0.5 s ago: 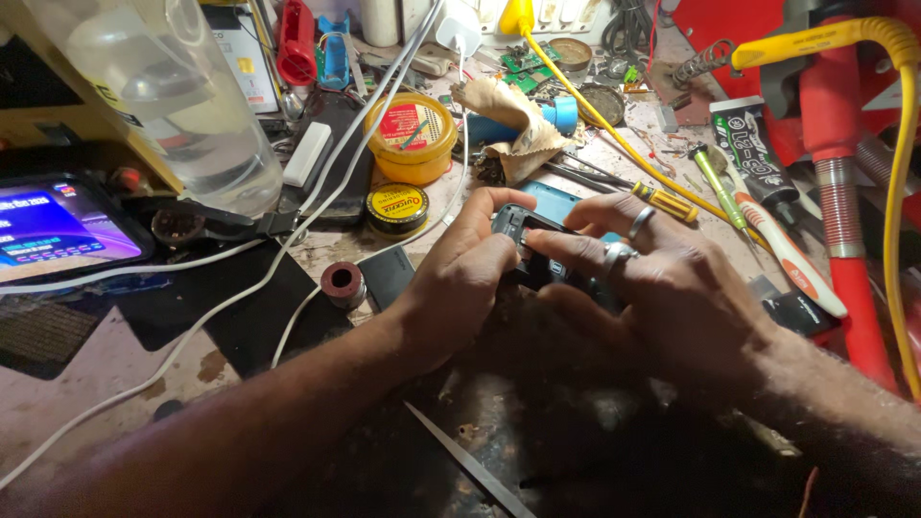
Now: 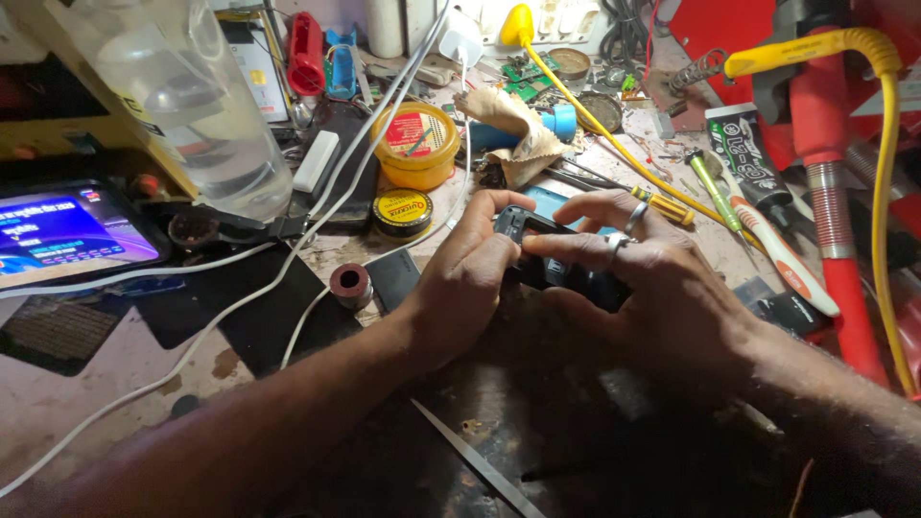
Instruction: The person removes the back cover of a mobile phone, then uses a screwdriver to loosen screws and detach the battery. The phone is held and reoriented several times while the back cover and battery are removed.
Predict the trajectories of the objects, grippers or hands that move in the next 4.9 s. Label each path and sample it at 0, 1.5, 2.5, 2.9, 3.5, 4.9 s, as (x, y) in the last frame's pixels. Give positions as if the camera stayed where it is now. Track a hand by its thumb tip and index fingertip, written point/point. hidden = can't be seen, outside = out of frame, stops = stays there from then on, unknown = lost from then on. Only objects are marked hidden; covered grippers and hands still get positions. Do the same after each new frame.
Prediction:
black mobile phone: (558, 259) (549, 266) (442, 81) (455, 145) (528, 227) (532, 246)
flat black phone battery: (393, 279) (393, 279) (408, 287) (513, 292) (615, 198) (553, 191)
left hand: (509, 249)/(531, 209) (514, 255)/(534, 216) (440, 105)/(393, 74) (466, 172)/(468, 127) (507, 196)/(541, 188) (517, 209)/(556, 179)
right hand: (553, 310)/(530, 250) (554, 298)/(528, 257) (412, 329)/(409, 264) (520, 316)/(522, 268) (665, 207)/(653, 161) (556, 258)/(556, 205)

